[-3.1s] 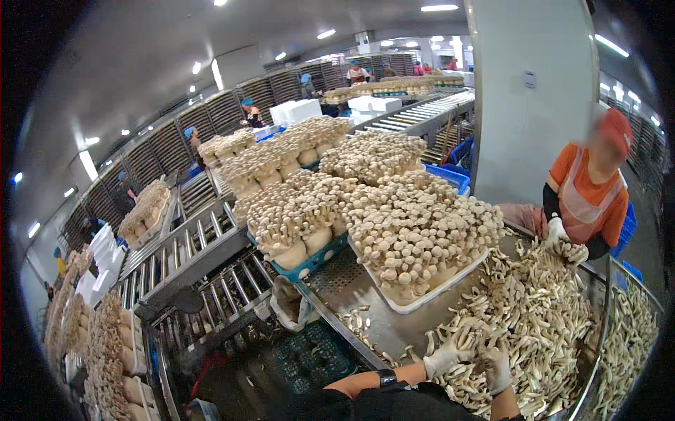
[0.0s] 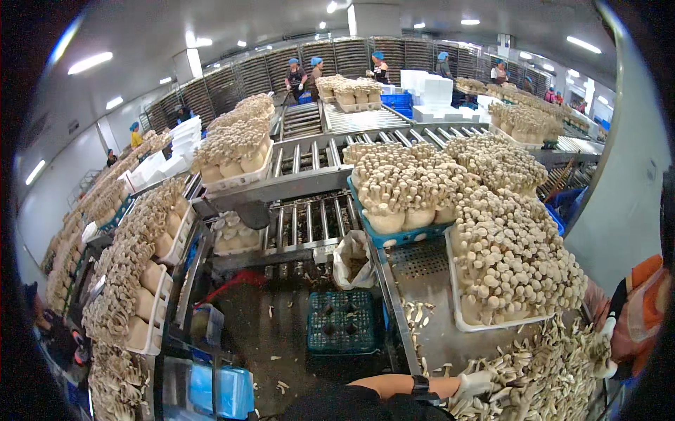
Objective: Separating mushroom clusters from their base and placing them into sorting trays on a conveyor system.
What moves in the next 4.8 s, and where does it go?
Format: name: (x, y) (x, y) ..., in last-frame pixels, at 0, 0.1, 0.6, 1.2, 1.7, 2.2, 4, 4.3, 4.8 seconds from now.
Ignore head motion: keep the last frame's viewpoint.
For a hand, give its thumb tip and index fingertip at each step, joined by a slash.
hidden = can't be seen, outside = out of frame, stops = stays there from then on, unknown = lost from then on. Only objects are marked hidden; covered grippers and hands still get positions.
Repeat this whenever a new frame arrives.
gray-capped mushroom cluster: hidden hidden hidden (551, 361) (548, 366) (524, 365) (503, 399) (509, 394) (501, 398)
left hand: (492, 389)/(496, 387) (488, 396)/(491, 395) (466, 370)/(472, 358) (511, 368)/(514, 347) (532, 368)/(547, 349) (516, 367)/(520, 370) (490, 403)/(501, 395) (499, 401)/(510, 394) (495, 406)/(504, 402)
right hand: (511, 386)/(520, 375) (510, 387)/(521, 378) (473, 416)/(484, 407) (502, 416)/(512, 408) (514, 405)/(522, 398) (523, 401)/(535, 390) (496, 414)/(513, 400) (506, 408)/(518, 395) (491, 407)/(513, 388)

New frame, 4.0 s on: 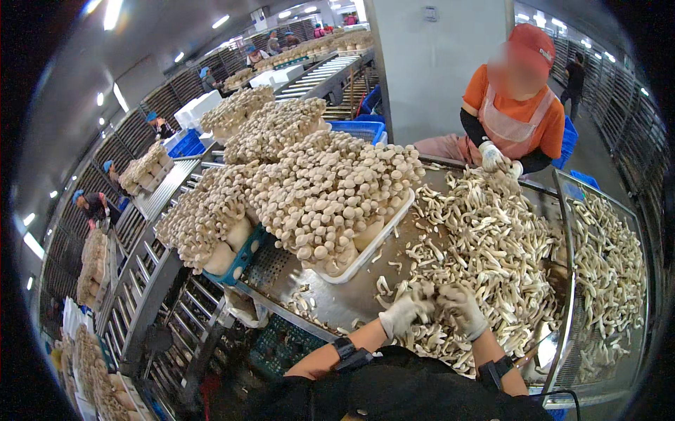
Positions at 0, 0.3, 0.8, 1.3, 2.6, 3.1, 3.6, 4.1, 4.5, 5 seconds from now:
gray-capped mushroom cluster: (430, 298) (426, 293) (424, 301) (435, 283) (441, 278) (428, 290) (437, 303) (424, 283) (421, 284) (394, 274)
left hand: (426, 309)/(430, 294) (426, 304)/(432, 289) (431, 307)/(437, 297) (431, 298)/(436, 284) (419, 286)/(430, 279) (410, 291)/(419, 287) (432, 301)/(426, 283) (428, 296)/(430, 283) (428, 291)/(421, 273) (404, 292)/(410, 287)
right hand: (444, 308)/(444, 288) (440, 302)/(441, 283) (425, 314)/(429, 282) (435, 283)/(446, 251) (456, 298)/(456, 274) (434, 305)/(439, 287) (448, 296)/(447, 283) (448, 289)/(448, 277) (437, 281)/(432, 268) (402, 285)/(398, 275)

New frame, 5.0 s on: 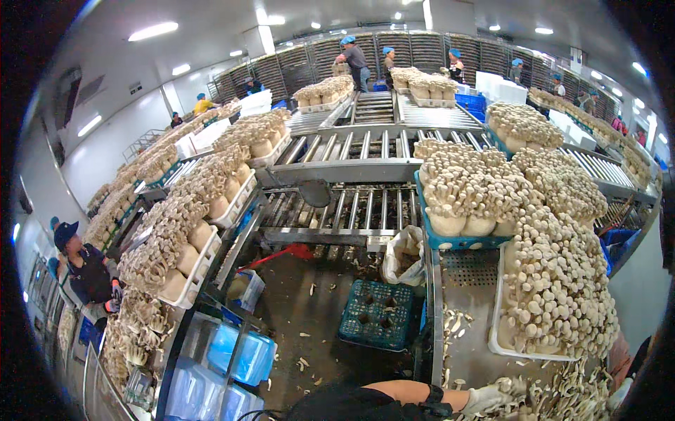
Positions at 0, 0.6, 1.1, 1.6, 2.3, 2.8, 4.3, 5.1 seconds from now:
white tray of mushroom bottles: (554, 289) (554, 289) (554, 289) (554, 289) (554, 289) (554, 289) (553, 314) (555, 300)
pile of loose mushrooms: (564, 398) (564, 398) (564, 398) (564, 398) hidden hidden outside outside
left hand: (501, 406)/(506, 408) (508, 413)/(509, 416) (517, 401)/(503, 416) (488, 387)/(487, 383) outside/(537, 420) outside (538, 243)/(551, 232) (568, 250)/(566, 252)
right hand: (511, 403)/(517, 395) (501, 396)/(508, 387) (492, 393)/(501, 383) (461, 410)/(472, 399) outside outside outside outside

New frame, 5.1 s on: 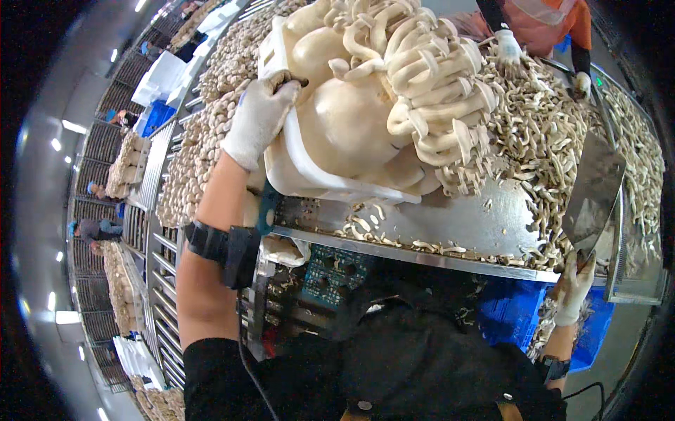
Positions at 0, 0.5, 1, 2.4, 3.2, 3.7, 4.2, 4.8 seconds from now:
white tray of mushroom bottles: (364, 111) (339, 76) (332, 59) (308, 47) (337, 2) (318, 6) (306, 20) (325, 27)
cleaver with wooden handle: (593, 195) (632, 155) hidden hidden (411, 90) (419, 124) (427, 133) (445, 117)
white-based mushroom cluster: hidden hidden hidden hidden (430, 76) (430, 114) (468, 127) (500, 116)
left hand: (297, 86)/(301, 87) (307, 114)/(307, 117) (306, 137)/(323, 108) (385, 113)/(438, 66) (319, 120)/(360, 92) (306, 138)/(348, 109) (291, 129)/(295, 89) (373, 90)/(414, 60)
right hand: (575, 255)/(585, 244) (581, 233)/(598, 224) (392, 176)/(398, 144) (422, 241)/(432, 207) (454, 208)/(463, 194) (457, 203)/(456, 193) (465, 209)/(464, 194) (457, 205)/(461, 192)

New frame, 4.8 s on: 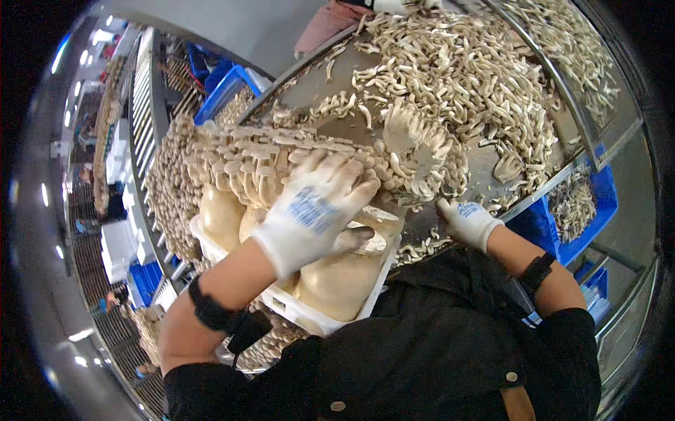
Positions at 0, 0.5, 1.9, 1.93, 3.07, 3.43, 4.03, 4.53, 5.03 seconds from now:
white tray of mushroom bottles: (295, 232) (298, 212) (272, 254) (270, 257) (257, 260) (271, 248) (269, 249) (277, 244) (284, 247)
cleaver with wooden handle: (405, 177) (408, 163) (276, 214) (271, 217) (315, 193) (309, 194) (307, 200) (322, 183) (335, 180)
brown-based mushroom cluster: hidden (403, 143) (396, 169) stops
white-based mushroom cluster: hidden hidden (274, 182) (274, 182) (277, 162) (277, 126) (287, 94) stops
left hand: (362, 236)/(371, 186) (373, 266)/(387, 226) (282, 261)/(239, 236) (281, 262)/(239, 238) (274, 267)/(225, 241) (251, 241)/(205, 217) (251, 243)/(206, 210) (261, 240)/(216, 209) (255, 243)/(211, 213)
right hand: (450, 223)/(446, 209) (453, 213)/(456, 198) (354, 253)/(352, 236) (351, 258)/(347, 241) (375, 231)/(381, 214) (368, 234)/(368, 215) (362, 225)/(360, 209) (355, 203)/(360, 191) (378, 200)/(380, 187)

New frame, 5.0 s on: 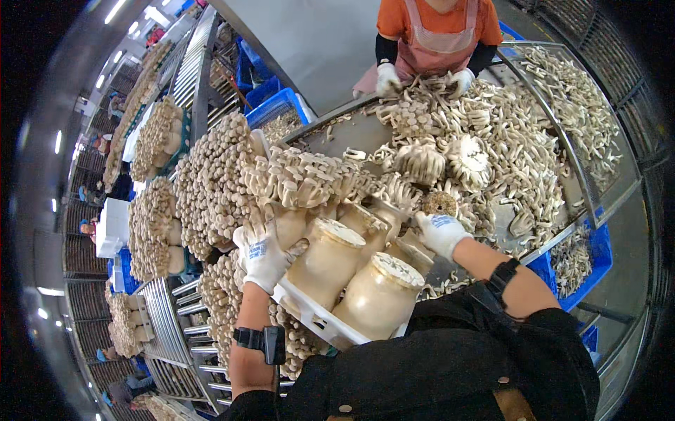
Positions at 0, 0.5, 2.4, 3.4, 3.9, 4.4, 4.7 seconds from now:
white tray of mushroom bottles: (332, 258) (331, 259) (317, 267) (325, 270) (317, 262) (319, 266) (331, 281)
cleaver with wooden handle: (388, 208) (395, 199) hidden hidden (313, 201) (384, 212) (362, 250)
long-stemmed mushroom cluster: (295, 179) (295, 179) (295, 179) (312, 173) (313, 169) (458, 168) (467, 213)
left hand: (303, 248)/(265, 208) (304, 250)/(265, 209) (211, 233)/(225, 216) (276, 147)/(265, 145) (299, 143)/(305, 140) (259, 208)/(259, 199) (269, 222)/(263, 216)
right hand: (424, 231)/(426, 222) (431, 218)/(430, 211) (303, 236)/(299, 223) (319, 220)/(327, 207) (367, 220)/(363, 210) (424, 246)/(428, 233) (405, 281)/(407, 271)

